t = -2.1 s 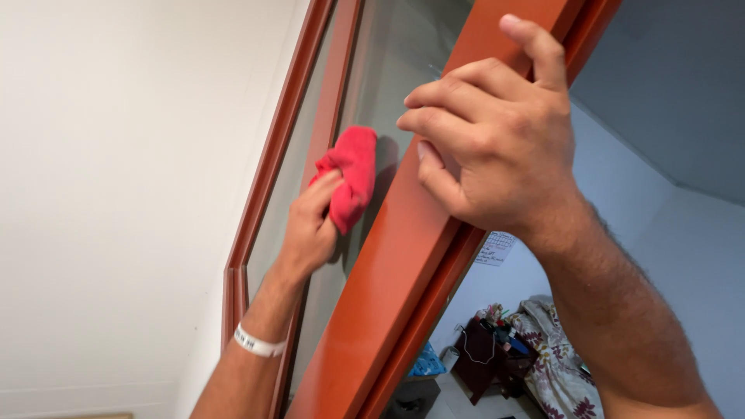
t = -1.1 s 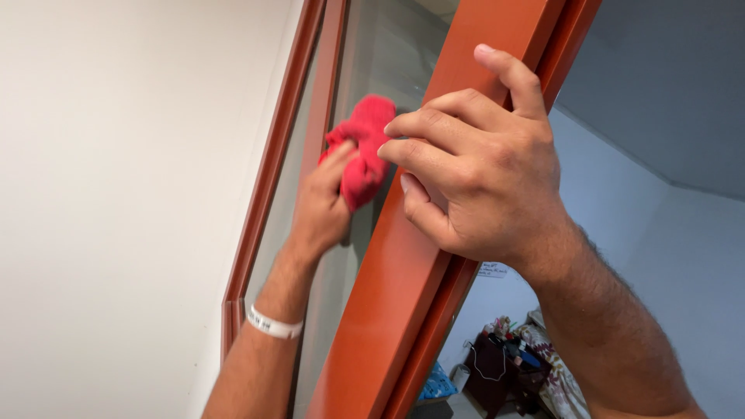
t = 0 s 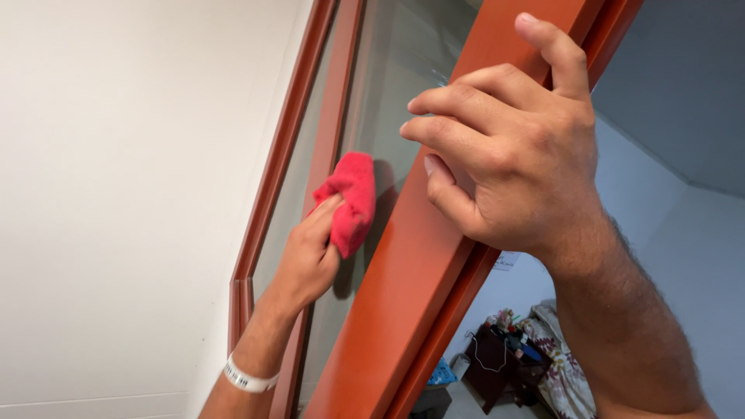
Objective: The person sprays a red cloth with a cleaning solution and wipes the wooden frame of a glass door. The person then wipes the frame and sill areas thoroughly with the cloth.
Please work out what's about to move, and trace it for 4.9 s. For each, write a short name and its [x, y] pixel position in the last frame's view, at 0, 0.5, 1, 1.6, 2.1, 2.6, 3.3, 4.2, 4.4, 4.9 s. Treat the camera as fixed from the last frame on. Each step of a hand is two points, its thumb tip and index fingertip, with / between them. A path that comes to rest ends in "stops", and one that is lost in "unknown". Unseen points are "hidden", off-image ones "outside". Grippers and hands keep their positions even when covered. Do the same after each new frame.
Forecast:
red cloth: [352, 200] [356, 185] [360, 109] [376, 126] [363, 170] [343, 122] [334, 131] [320, 298] [301, 369] [333, 274]
left hand: [341, 222]/[359, 219] [348, 207]/[362, 196] [348, 147]/[371, 130] [370, 147]/[389, 130] [357, 191]/[375, 187] [334, 143]/[355, 125] [328, 151]/[345, 142] [310, 321]/[326, 307] [286, 409]/[291, 385] [313, 310]/[328, 274]
right hand: [428, 144]/[407, 131] [422, 148]/[405, 132] [419, 149]/[403, 129] [421, 145]/[403, 129] [411, 148]/[394, 132] [427, 146]/[395, 128] [424, 142]/[398, 127] [422, 144]/[401, 131] [418, 148]/[399, 132] [426, 152]/[406, 135]

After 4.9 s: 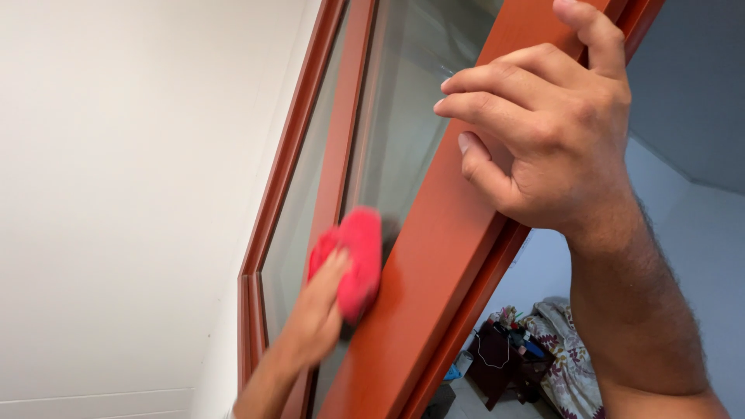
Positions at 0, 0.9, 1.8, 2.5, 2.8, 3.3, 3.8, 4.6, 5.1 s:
red cloth: [354, 261] [335, 373] [478, 77] [420, 215] [447, 165] [420, 251] outside outside outside
left hand: [335, 297]/[349, 261] [308, 379]/[334, 346] [455, 143]/[487, 70] [411, 271]/[434, 218] [427, 218]/[454, 154] [411, 305]/[437, 275] outside outside outside
right hand: [467, 125]/[448, 110] [602, 114]/[550, 55] [560, 107]/[523, 81] [504, 169]/[485, 133] [525, 189]/[506, 151] [542, 184]/[523, 133] [405, 350]/[392, 325] [397, 384]/[385, 373] outside

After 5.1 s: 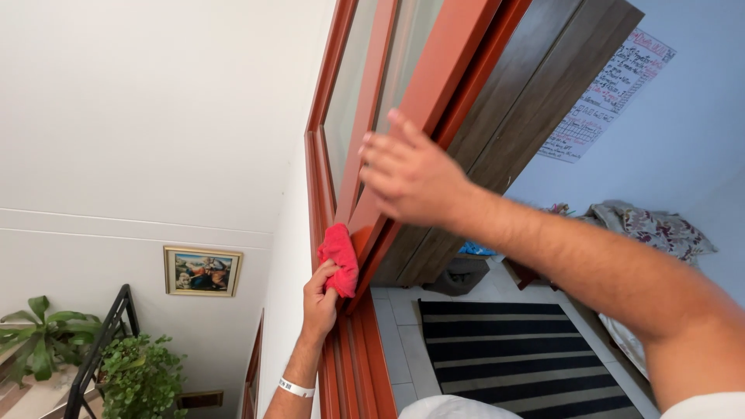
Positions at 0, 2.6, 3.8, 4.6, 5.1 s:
red cloth: [340, 258] [414, 20] outside [373, 89] [362, 135]
left hand: [337, 282]/[347, 272] [401, 62]/[418, 36] outside [364, 112]/[380, 93] [353, 159]/[367, 134]
right hand: [368, 195]/[363, 172] outside outside outside [354, 108]/[356, 67]

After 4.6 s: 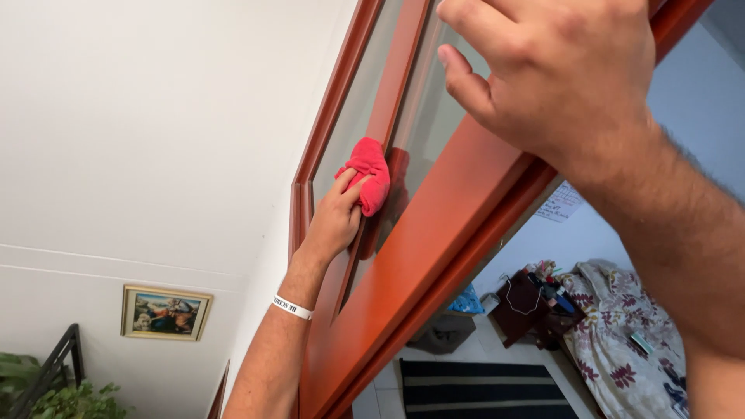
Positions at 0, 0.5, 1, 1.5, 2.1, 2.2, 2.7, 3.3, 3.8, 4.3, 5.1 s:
red cloth: [367, 175] [350, 224] [329, 281] [325, 287] [322, 275] [327, 263] [358, 167] [361, 178] [381, 92] [388, 83] [350, 216]
left hand: [354, 199]/[374, 179] [337, 251]/[356, 224] [325, 303]/[338, 284] [319, 314]/[332, 296] [319, 299]/[328, 297] [320, 284]/[331, 277] [350, 191]/[364, 163] [357, 192]/[370, 166] [372, 120]/[391, 106] [379, 104]/[397, 81] [344, 238]/[361, 223]
right hand: [450, 39]/[463, 12] [341, 232]/[347, 177] [331, 301]/[323, 269] [328, 298]/[324, 267] [337, 305]/[320, 256] [340, 296]/[321, 244] [406, 204]/[388, 131] [417, 178]/[402, 107] [442, 118]/[440, 59] [445, 99]/[438, 55] [453, 96]/[449, 63]

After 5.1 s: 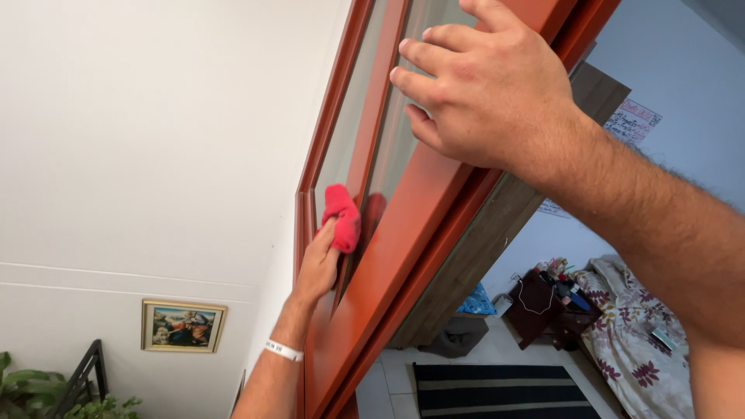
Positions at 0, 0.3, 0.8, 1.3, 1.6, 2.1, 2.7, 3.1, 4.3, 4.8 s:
red cloth: [342, 216] [320, 276] [318, 309] [325, 327] [330, 341] [421, 301] [589, 119] outside outside outside
left hand: [338, 236]/[354, 222] [321, 293]/[331, 272] [321, 329]/[325, 305] [327, 349]/[339, 330] [333, 360]/[342, 337] [403, 318]/[394, 289] [525, 155]/[541, 106] outside outside outside
right hand: [409, 103]/[404, 76] [403, 103]/[399, 79] [351, 277]/[342, 241] [351, 323]/[338, 301] [378, 329]/[367, 318] [490, 297]/[470, 285] [670, 158]/[660, 144] outside outside unknown

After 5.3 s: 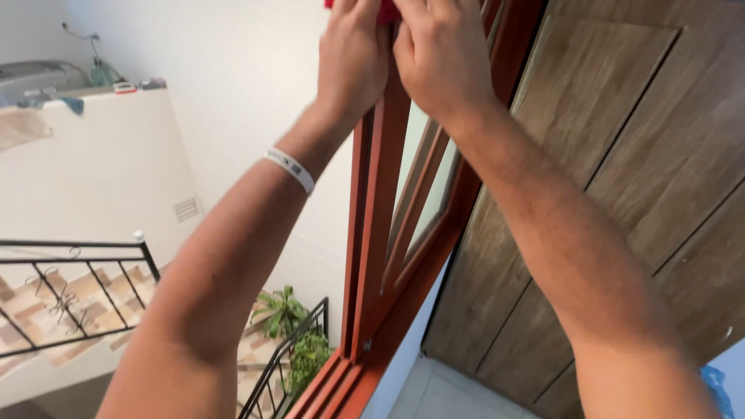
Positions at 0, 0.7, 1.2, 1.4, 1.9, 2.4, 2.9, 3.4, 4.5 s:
red cloth: [382, 9] [345, 279] [343, 338] [340, 349] [337, 364] [308, 389] outside outside outside
left hand: [377, 19]/outside [357, 317]/[356, 290] [350, 366]/[351, 343] [345, 380]/[349, 358] [334, 378]/[337, 375] outside/[319, 404] outside outside outside

